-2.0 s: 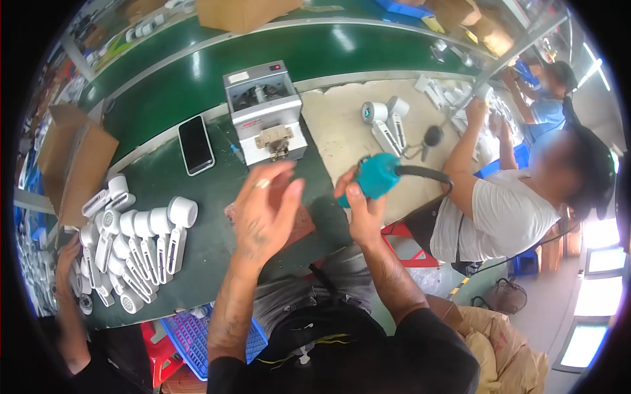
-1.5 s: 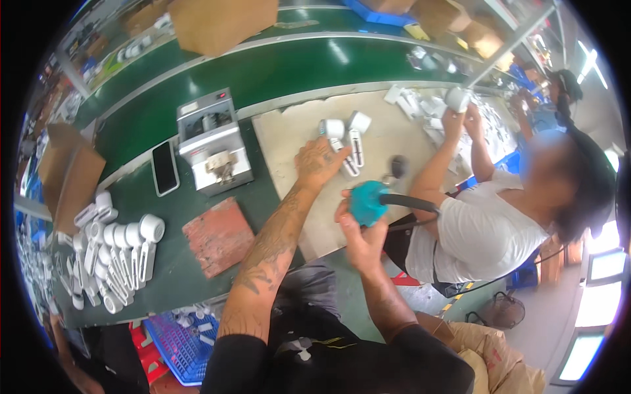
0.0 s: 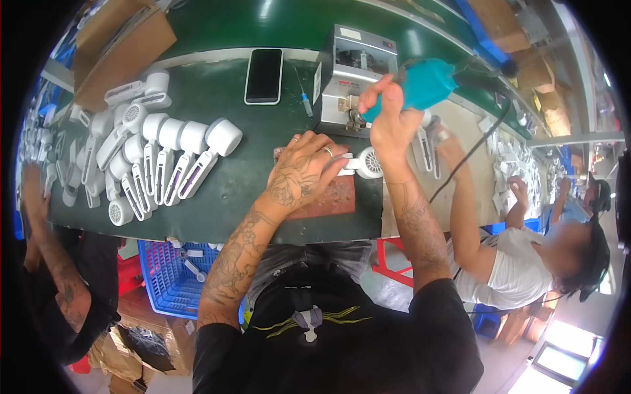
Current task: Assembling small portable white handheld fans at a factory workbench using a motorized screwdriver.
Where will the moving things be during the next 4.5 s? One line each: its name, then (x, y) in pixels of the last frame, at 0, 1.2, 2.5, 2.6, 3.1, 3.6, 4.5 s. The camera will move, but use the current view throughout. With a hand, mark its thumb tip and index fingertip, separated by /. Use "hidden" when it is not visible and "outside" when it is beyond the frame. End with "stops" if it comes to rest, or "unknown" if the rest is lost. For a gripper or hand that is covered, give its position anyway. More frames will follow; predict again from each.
teal electric screwdriver: (416, 89) (405, 112) (411, 85) (416, 96) (421, 140) (417, 145) (441, 161)
white handheld fan: (355, 164) (350, 165) (354, 166) (350, 166) (348, 166) (351, 164) (164, 195)
left hand: (342, 163)/(343, 153) (341, 163)/(338, 152) (337, 163)/(341, 152) (336, 163)/(339, 152) (338, 163)/(341, 151) (340, 163)/(342, 149) (178, 200)/(161, 195)
right hand: (390, 82)/(376, 84) (379, 113)/(364, 119) (385, 78)/(371, 83) (391, 88)/(375, 92) (398, 142)/(379, 129) (386, 146)/(375, 141) (431, 158)/(424, 138)

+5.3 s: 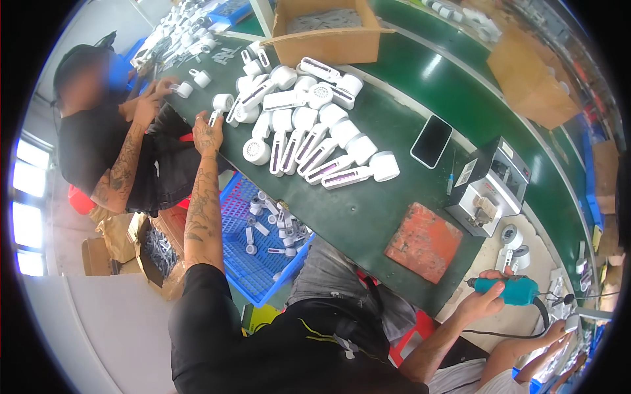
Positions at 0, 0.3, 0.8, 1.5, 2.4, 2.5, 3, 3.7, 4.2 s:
teal electric screwdriver: (508, 289) (509, 305) (499, 321) (499, 320) (538, 225) (536, 222) (528, 231) (517, 241) (537, 224)
white handheld fan: (219, 108) (253, 122) stops
white handheld fan: hidden hidden (515, 254) (500, 286) (462, 255) stops
left hand: (220, 117)/(207, 115) (282, 126)/(270, 108) (504, 276)/(502, 259) (479, 288)/(482, 274) (452, 250)/(454, 239) stops
right hand: (502, 283)/(506, 266) (501, 297)/(507, 283) (490, 312)/(499, 298) (488, 316)/(496, 298) (531, 217)/(518, 202) (528, 214)/(516, 200) (517, 219)/(504, 212) (505, 232)/(492, 229) (530, 212)/(516, 200)

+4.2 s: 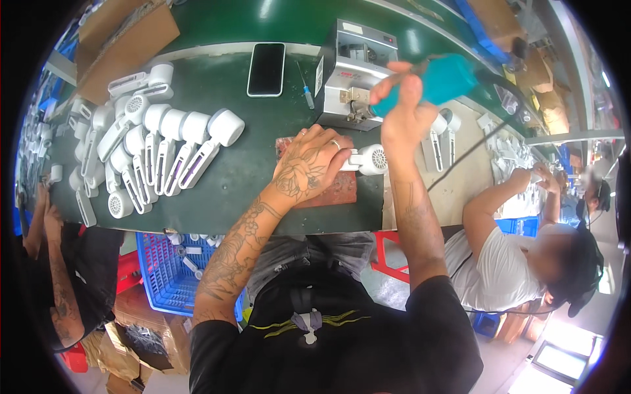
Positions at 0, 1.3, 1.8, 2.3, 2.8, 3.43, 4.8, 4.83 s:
teal electric screwdriver: (430, 84) (430, 129) (433, 147) (470, 172) (452, 196) (457, 217) (430, 77) (425, 75)
white handheld fan: (355, 161) (362, 158) (354, 172) (343, 200) (70, 200) (79, 198) stops
white handheld fan: (436, 139) (436, 139) (436, 139) (436, 139) (436, 139) (436, 139) (359, 167) (359, 166)
left hand: (347, 156)/(343, 151) (346, 154)/(345, 149) (351, 160)/(353, 151) (350, 188)/(351, 171) (87, 205)/(75, 204) (387, 161)/(375, 139) (341, 162)/(346, 149) (342, 162)/(347, 149)
right hand: (411, 75)/(388, 71) (411, 128)/(387, 118) (420, 145)/(399, 142) (479, 170)/(449, 147) (458, 202)/(433, 175) (448, 229)/(426, 196) (415, 73)/(394, 68) (406, 67)/(387, 64)

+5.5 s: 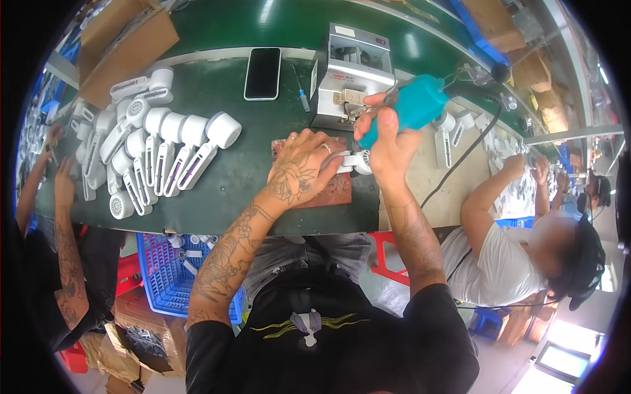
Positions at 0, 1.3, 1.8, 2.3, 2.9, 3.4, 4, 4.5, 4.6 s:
teal electric screwdriver: (409, 108) (408, 80) (421, 127) (432, 147) (463, 198) (437, 199) (429, 195) (441, 225) (442, 228)
white handheld fan: (349, 163) (351, 161) (351, 159) (365, 169) (352, 175) (121, 201) (55, 210) (81, 172) (81, 172)
left hand: (337, 162)/(337, 151) (339, 161)/(339, 151) (340, 160)/(338, 151) (355, 167)/(353, 158) (348, 184)/(341, 167) (134, 211)/(141, 203) (87, 190)/(80, 190) (388, 172)/(384, 145) (396, 170)/(391, 144)
right hand: (388, 104)/(370, 101) (382, 73)/(371, 76) (396, 125)/(380, 117) (414, 145)/(398, 143) (481, 206)/(446, 172) (442, 207)/(412, 180) (427, 212)/(405, 187) (423, 237)/(409, 207) (423, 241)/(409, 209)

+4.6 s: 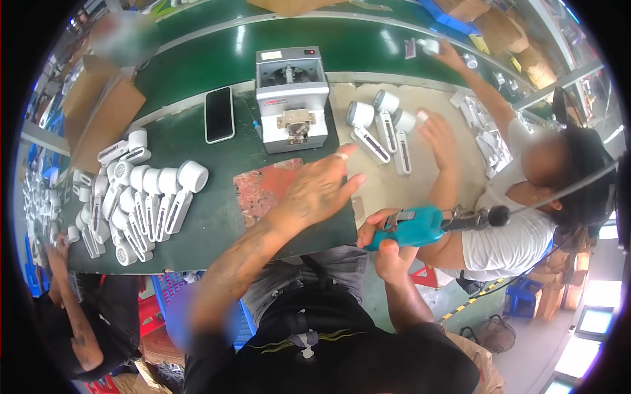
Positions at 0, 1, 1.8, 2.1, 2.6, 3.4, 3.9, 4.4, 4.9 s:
teal electric screwdriver: (409, 229) (381, 167) (328, 86) (345, 113) (335, 129) (329, 81) (350, 118) (353, 129) (349, 136)
white handheld fan: (366, 131) (289, 188) (290, 191) (294, 188) (292, 191) (289, 182) (292, 181) stops
left hand: (356, 177)/(348, 151) (296, 195)/(295, 181) (303, 188)/(301, 178) (302, 188)/(296, 180) (302, 189)/(291, 187) (297, 183)/(293, 172) stops
right hand: (384, 248)/(372, 215) (358, 173)/(352, 159) (296, 87)/(296, 95) (312, 115)/(309, 118) (306, 137)/(305, 137) (301, 79)/(300, 85) (313, 119)/(308, 123) (319, 136)/(311, 134) (316, 148)/(313, 149)

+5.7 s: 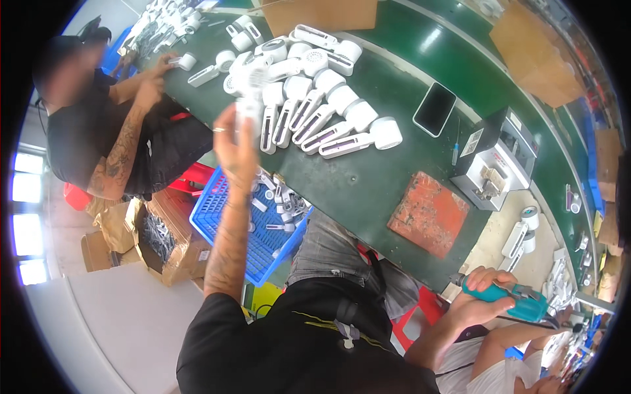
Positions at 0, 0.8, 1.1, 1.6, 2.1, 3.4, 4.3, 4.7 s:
teal electric screwdriver: (508, 298) (497, 322) (487, 334) (499, 312) (506, 277) (537, 222) (526, 215) (542, 193)
white handheld fan: (248, 98) (229, 95) stops
white handheld fan: (520, 231) (520, 231) (519, 224) (477, 250) (461, 234) stops
left hand: (253, 121)/(244, 110) (510, 256)/(511, 234) (519, 237)/(513, 213) (478, 250)/(479, 235) (453, 238)/(454, 227) (455, 227)/(458, 217) (454, 224)/(453, 213) (455, 227)/(460, 218)
right hand: (514, 309)/(500, 275) (485, 324)/(482, 293) (474, 337)/(474, 305) (488, 314)/(483, 284) (495, 271)/(488, 254) (525, 207)/(511, 198) (516, 203)/(502, 200) (532, 175)/(519, 172)

